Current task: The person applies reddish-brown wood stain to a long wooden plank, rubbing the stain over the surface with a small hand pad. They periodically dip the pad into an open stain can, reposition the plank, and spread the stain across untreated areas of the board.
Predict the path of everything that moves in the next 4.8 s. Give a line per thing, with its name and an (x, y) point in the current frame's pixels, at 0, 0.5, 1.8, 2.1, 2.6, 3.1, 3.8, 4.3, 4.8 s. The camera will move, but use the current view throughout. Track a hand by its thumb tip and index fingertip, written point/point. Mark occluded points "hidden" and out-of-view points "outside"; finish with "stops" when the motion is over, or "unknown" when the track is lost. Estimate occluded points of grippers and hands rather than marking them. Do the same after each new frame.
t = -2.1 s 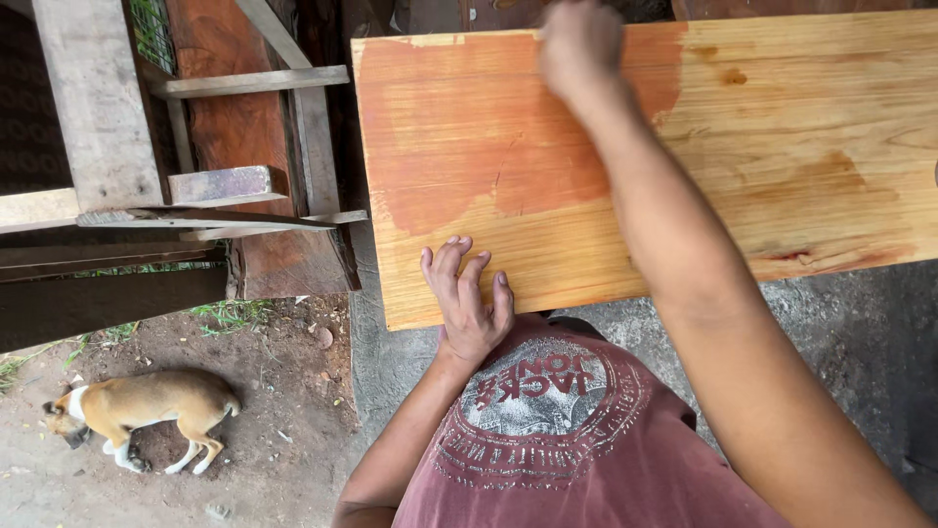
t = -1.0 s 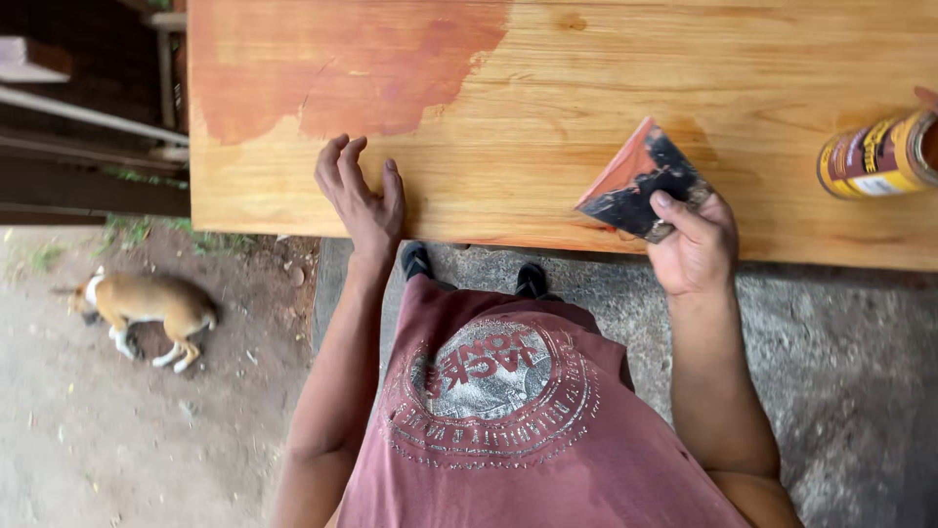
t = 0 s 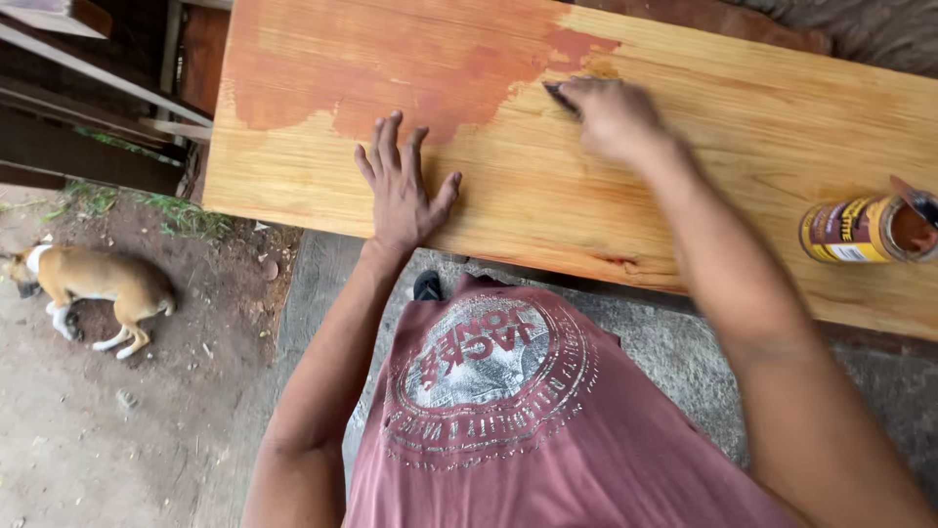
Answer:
flat square metal scraper: (561, 97) (606, 13) hidden hidden (619, 32) (590, 47) (576, 161) (583, 280) (622, 291)
left hand: (459, 176)/(425, 128) (461, 167)/(426, 124) (449, 164)/(420, 129) (450, 170)/(419, 133) (447, 166)/(417, 130) (453, 160)/(419, 123) (443, 166)/(415, 132) (451, 178)/(437, 143) (439, 187)/(423, 153)
right hand: (588, 108)/(562, 68) (599, 24)/(585, 17) (641, 37)/(635, 26) (653, 68)/(640, 60) (640, 44)/(629, 23) (611, 37)/(595, 30) (586, 161)/(596, 169) (612, 295)/(591, 269) (637, 318)/(624, 301)

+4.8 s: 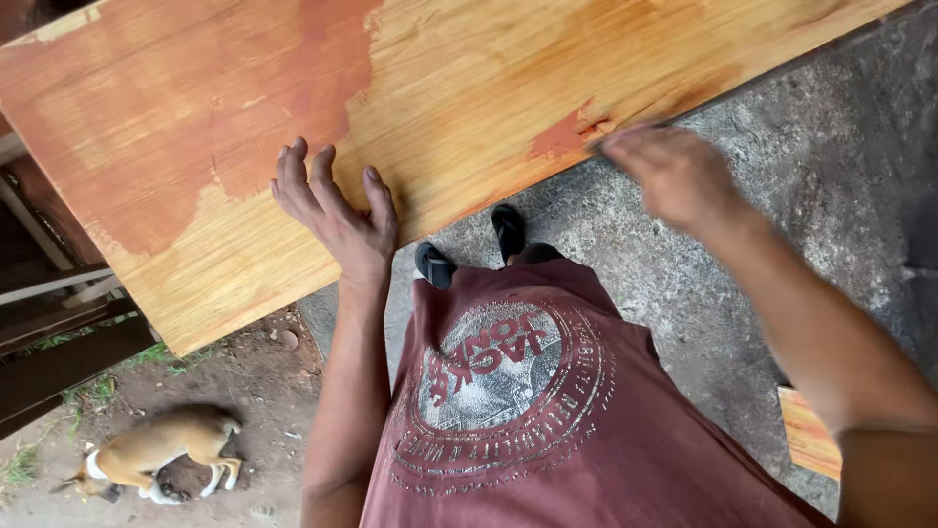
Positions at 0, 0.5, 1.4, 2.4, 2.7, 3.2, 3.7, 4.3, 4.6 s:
flat square metal scraper: (604, 145) (583, 151) (536, 165) (648, 17) outside outside outside outside outside
left hand: (367, 171)/(327, 149) (368, 169)/(328, 147) (427, 231)/(407, 218) (618, 49)/(631, 57) (652, 1)/outside outside outside outside outside
right hand: (634, 161)/(613, 154) (548, 191)/(542, 184) (569, 182)/(571, 172) outside outside outside outside outside outside

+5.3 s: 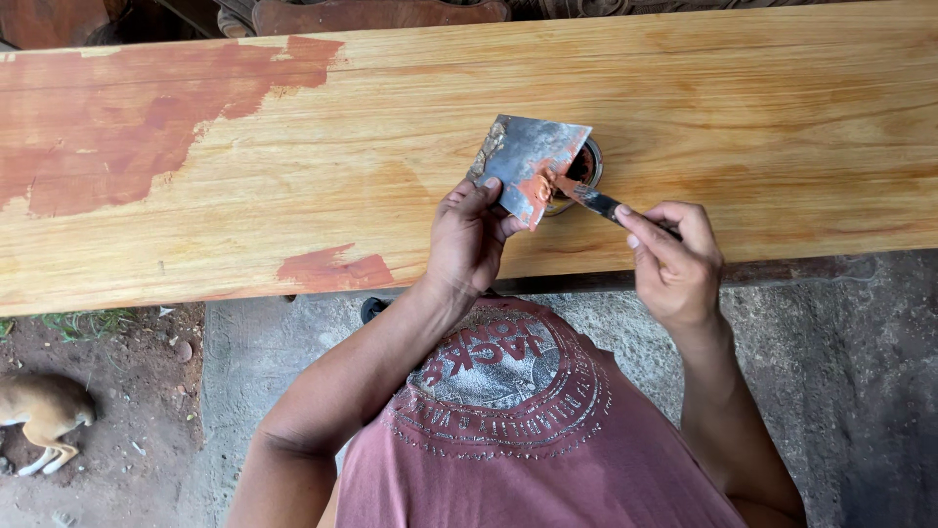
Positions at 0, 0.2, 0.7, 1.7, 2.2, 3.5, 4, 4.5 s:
flat square metal scraper: (529, 166) (505, 160) (458, 172) (417, 202) (428, 211) (355, 45) (375, 49) (395, 92)
narrow black-handled putty knife: (601, 204) (617, 183) (554, 129) stops
open yellow and brown stain can: (575, 173) (575, 173) (550, 172) (587, 145) stops
left hand: (492, 182)/(499, 183) (465, 178)/(477, 174) (411, 187)/(427, 183) (209, 208)/(305, 171) (133, 221)/(216, 240) (267, 228)/(235, 197) (272, 228)/(242, 196) (262, 225)/(243, 202)
right hand: (636, 236)/(624, 212) (656, 212)/(645, 187) (545, 200)/(570, 108) (424, 169)/(422, 153) (435, 239)/(438, 188) (364, 52)/(350, 33) (382, 62)/(375, 56) (408, 101)/(392, 86)

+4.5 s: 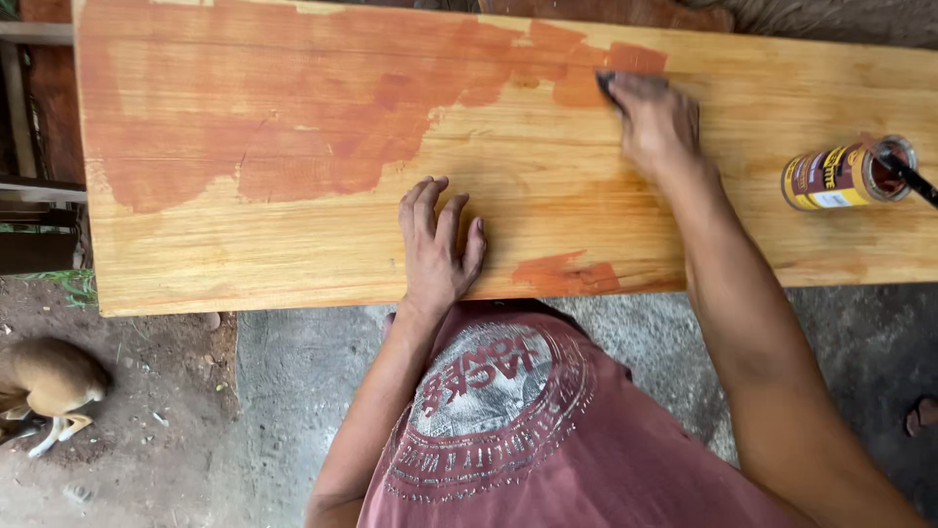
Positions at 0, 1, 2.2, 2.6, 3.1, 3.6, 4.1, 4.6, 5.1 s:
flat square metal scraper: (610, 88) (512, 122) (668, 61) (748, 50) (714, 47) (679, 43) (627, 187) (667, 195) (629, 297)
left hand: (476, 221)/(464, 196) (482, 227)/(466, 201) (479, 227)/(469, 203) (479, 224)/(469, 200) (479, 226)/(467, 201) (480, 224)/(466, 199) (480, 230)/(471, 206) (473, 226)/(466, 202) (456, 210)/(451, 192)
right hand: (622, 100)/(608, 81) (537, 139)/(520, 111) (680, 68)/(665, 50) (734, 71)/(728, 66) (663, 23)/(679, 19) (666, 50)/(656, 41) (650, 203)/(635, 186) (683, 208)/(676, 195) (659, 306)/(638, 286)

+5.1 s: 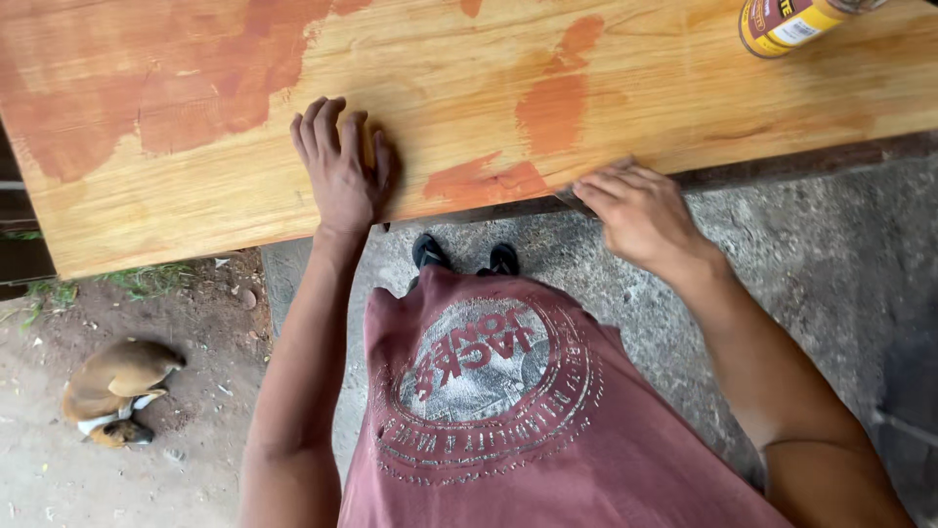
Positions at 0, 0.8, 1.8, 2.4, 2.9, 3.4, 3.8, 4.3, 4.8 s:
flat square metal scraper: (577, 197) (689, 91) hidden hidden (566, 41) (545, 93) (502, 80) (510, 47) hidden
left hand: (373, 133)/(360, 113) (401, 72)/(363, 25) (405, 68)/(368, 36) (405, 63)/(366, 30) (399, 57)/(357, 26) (405, 55)/(360, 23) (395, 50)/(353, 22) stops
right hand: (611, 201)/(585, 182) (694, 111)/(696, 111) (654, 25)/(650, 17) (620, 86)/(606, 74) (596, 53)/(582, 39) (576, 82)/(553, 73) (511, 90)/(498, 81) (525, 61)/(520, 50) unknown

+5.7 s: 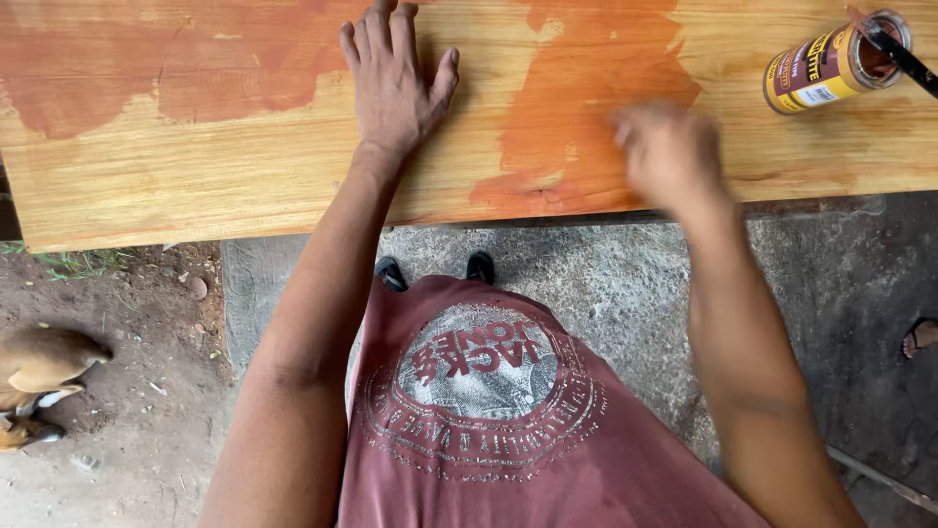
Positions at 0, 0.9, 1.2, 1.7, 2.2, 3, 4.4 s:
flat square metal scraper: hidden hidden (503, 129) (484, 136) (526, 124) (502, 147) (360, 121)
left hand: (451, 52)/(410, 5) (438, 38)/outside (425, 29)/outside (428, 34)/outside (435, 38)/outside (406, 86)/(374, 38) (321, 125)/(263, 85)
right hand: (624, 134)/(599, 124) (530, 13)/(519, 8) (516, 142)/(493, 108) (516, 122)/(489, 110) (551, 126)/(527, 108) (521, 138)/(517, 135) (385, 115)/(385, 111)

